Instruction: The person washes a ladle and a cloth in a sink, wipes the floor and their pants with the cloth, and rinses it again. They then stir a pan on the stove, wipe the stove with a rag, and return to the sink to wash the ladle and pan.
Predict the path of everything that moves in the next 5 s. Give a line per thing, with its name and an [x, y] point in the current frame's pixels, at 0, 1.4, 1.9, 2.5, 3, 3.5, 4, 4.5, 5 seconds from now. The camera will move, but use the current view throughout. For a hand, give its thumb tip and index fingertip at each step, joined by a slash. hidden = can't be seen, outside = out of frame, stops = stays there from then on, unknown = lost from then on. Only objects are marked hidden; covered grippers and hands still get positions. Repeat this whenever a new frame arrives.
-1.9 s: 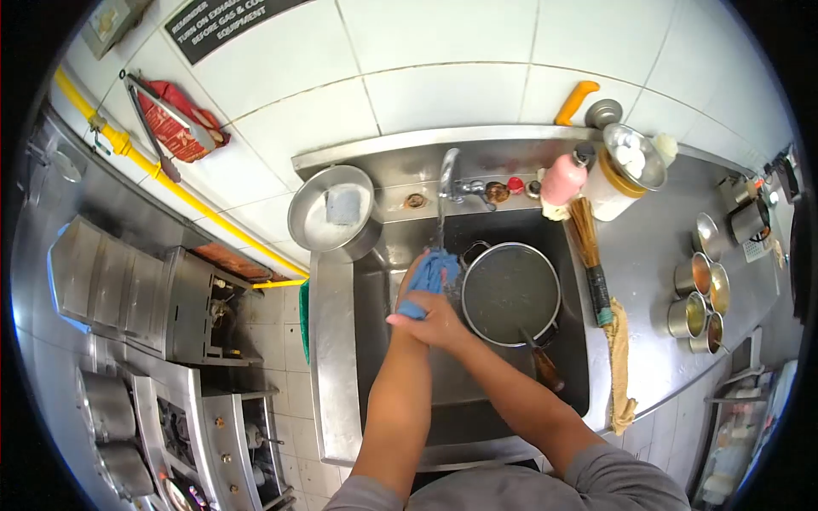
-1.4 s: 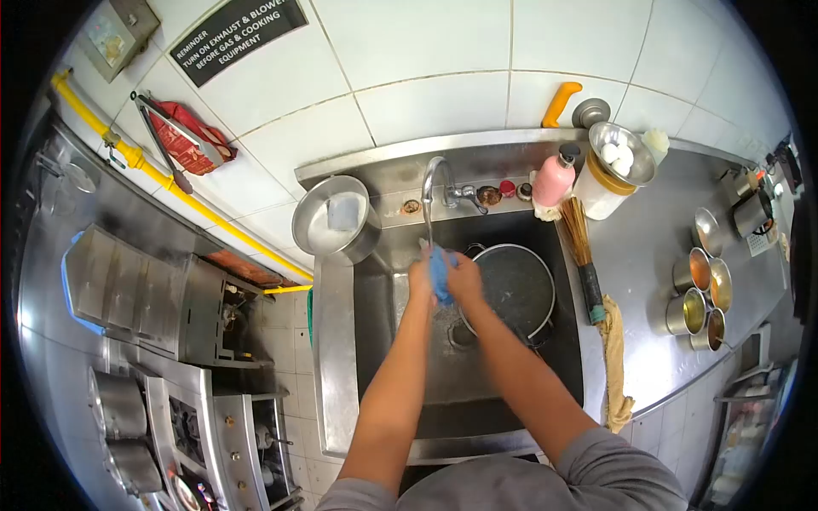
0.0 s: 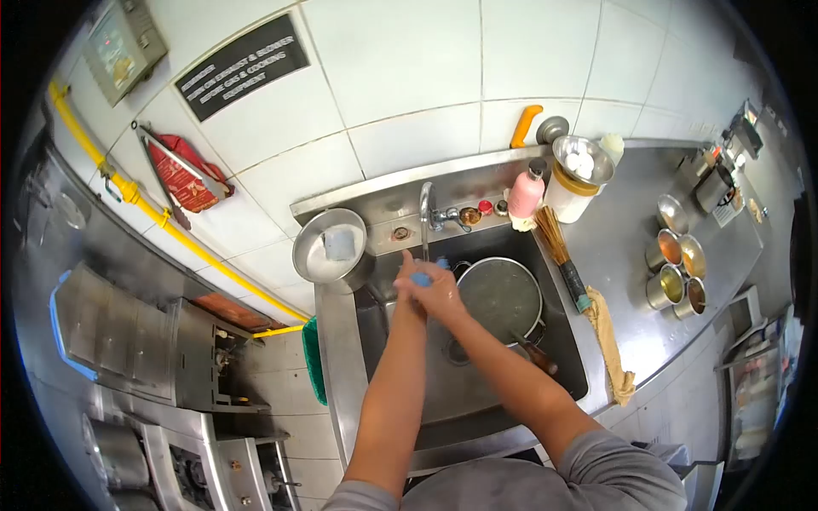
blue cloth: [424, 276] [435, 305] [422, 266] [447, 317] [422, 281] [420, 273] [430, 277] [412, 261] [431, 300]
left hand: [404, 247]/[422, 254] [403, 263]/[418, 263] [405, 238]/[409, 233] [402, 247]/[417, 255] [417, 248]/[419, 248] [397, 257]/[412, 259] [424, 256]/[421, 247] [377, 235]/[388, 235] [397, 255]/[413, 258]
right hand: [411, 274]/[417, 263] [414, 264]/[421, 265] [420, 262]/[417, 254] [421, 261]/[424, 256] [416, 250]/[417, 248] [407, 265]/[414, 261] [416, 223]/[421, 230] [430, 255]/[425, 254] [414, 261]/[420, 264]

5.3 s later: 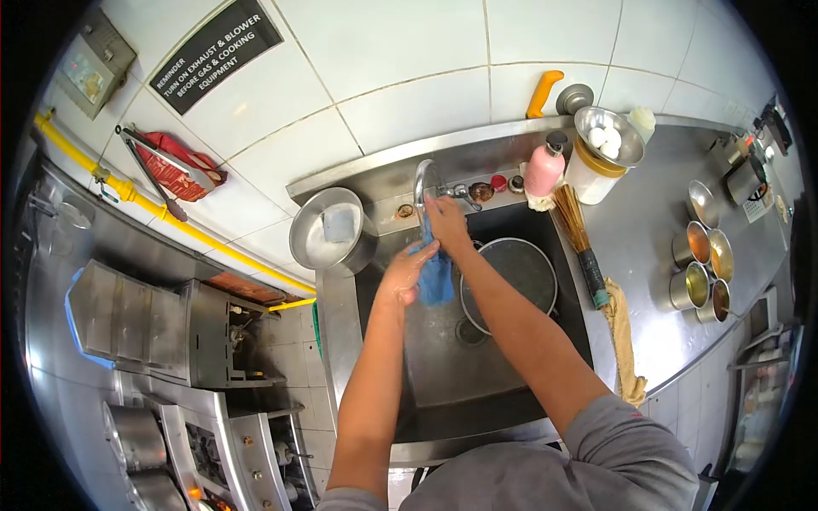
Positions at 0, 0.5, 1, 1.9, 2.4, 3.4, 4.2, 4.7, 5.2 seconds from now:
blue cloth: [435, 272] [415, 253] [418, 255] [413, 266] [439, 270] [436, 273] [441, 251] [421, 229] [445, 262]
left hand: [429, 236]/[436, 239] [374, 228]/[385, 222] [398, 241]/[407, 241] [396, 235]/[411, 231] [429, 225]/[429, 224] [399, 238]/[411, 247] [419, 234]/[437, 230] [381, 232]/[418, 223] [409, 236]/[412, 245]
right hand: [422, 204]/[428, 212] [423, 234]/[416, 233] [408, 242]/[415, 242] [403, 247]/[407, 246] [426, 207]/[414, 211] [434, 224]/[444, 218] [453, 227]/[448, 225] [409, 233]/[418, 217] [427, 227]/[415, 236]

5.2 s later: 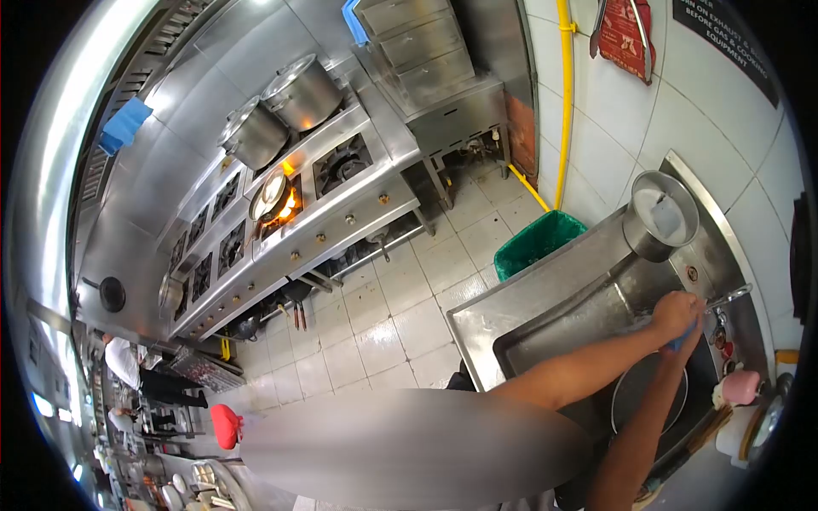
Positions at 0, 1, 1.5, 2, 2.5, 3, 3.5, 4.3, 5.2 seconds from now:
blue cloth: [680, 337] [655, 361] [456, 294] [278, 352] [302, 423] [301, 404] [295, 381] [288, 359] [292, 363]
metal ladle with orange wooden handle: hidden hidden [265, 212] [265, 212] [254, 224] [268, 207] [272, 206] stops
left hand: [697, 297]/[687, 302] [641, 379]/[646, 362] [439, 309]/[442, 286] [284, 355]/[285, 355] [309, 419]/[311, 421] [309, 402]/[310, 404] [302, 376]/[303, 380] [295, 357]/[297, 359] [297, 363]/[298, 363]
right hand: [702, 307]/[690, 298] [676, 329]/[669, 328] [463, 251]/[447, 246] [243, 260]/[251, 262] [237, 238]/[237, 243] [255, 213]/[259, 216] [270, 212]/[271, 203] [278, 201]/[283, 195] [271, 206]/[282, 202]

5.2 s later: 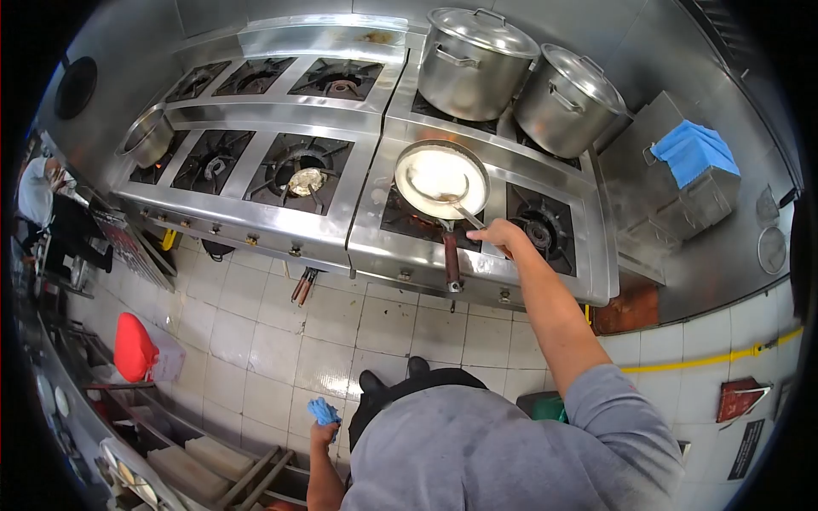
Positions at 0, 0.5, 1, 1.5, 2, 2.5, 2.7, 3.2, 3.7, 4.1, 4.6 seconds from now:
blue cloth: [323, 413] [320, 406] [320, 407] [319, 410] [312, 387] [416, 304] [450, 264] [598, 92] [586, 82] [560, 79] [591, 62]
left hand: [336, 421]/[332, 416] [334, 417]/[332, 412] [336, 418]/[332, 414] [334, 420]/[331, 416] [329, 395]/[315, 384] [401, 315]/[392, 290] [395, 255]/[391, 256] [538, 65]/[509, 30] [471, 94]/[449, 62] [320, 81]/[310, 82] [529, 82]/[508, 72]
right hand: [472, 228]/[494, 242] [491, 240]/[484, 223] [488, 234]/[481, 221] [484, 237]/[479, 222] [508, 229]/[514, 216] [430, 313]/[430, 282] [482, 255]/[493, 242] [543, 39]/[521, 27] outside [582, 3]/outside outside

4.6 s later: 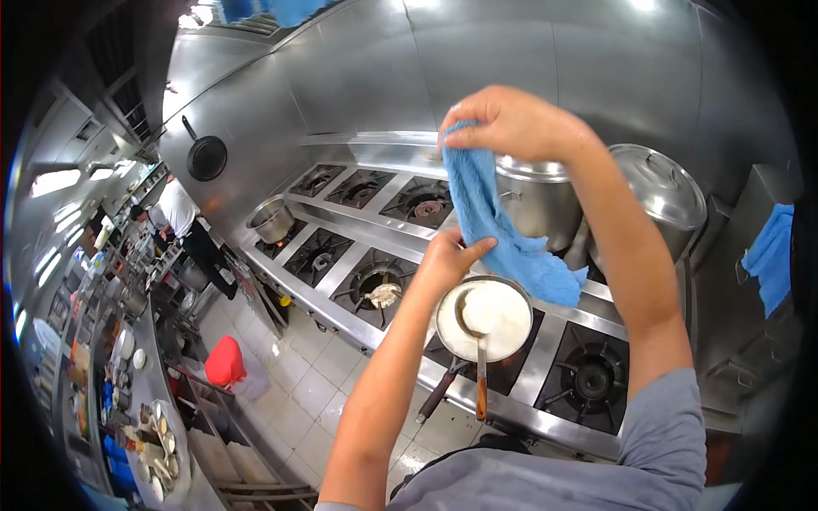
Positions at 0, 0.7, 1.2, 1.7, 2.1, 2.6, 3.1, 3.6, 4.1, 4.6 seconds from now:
blue cloth: [498, 230] [463, 202] [480, 77] outside [276, 10] hidden hidden hidden hidden hidden
left hand: [493, 246]/[480, 233] [380, 215]/[369, 210] [438, 91]/[455, 52] outside [301, 57]/[305, 25] [373, 413]/[374, 424] [431, 456]/[431, 456] [396, 492]/[391, 489] outside [428, 481]/[438, 478]
right hand: [453, 139]/[453, 139] [507, 113]/[511, 108] [462, 115]/[500, 91] outside [440, 156]/[437, 125] outside outside unknown

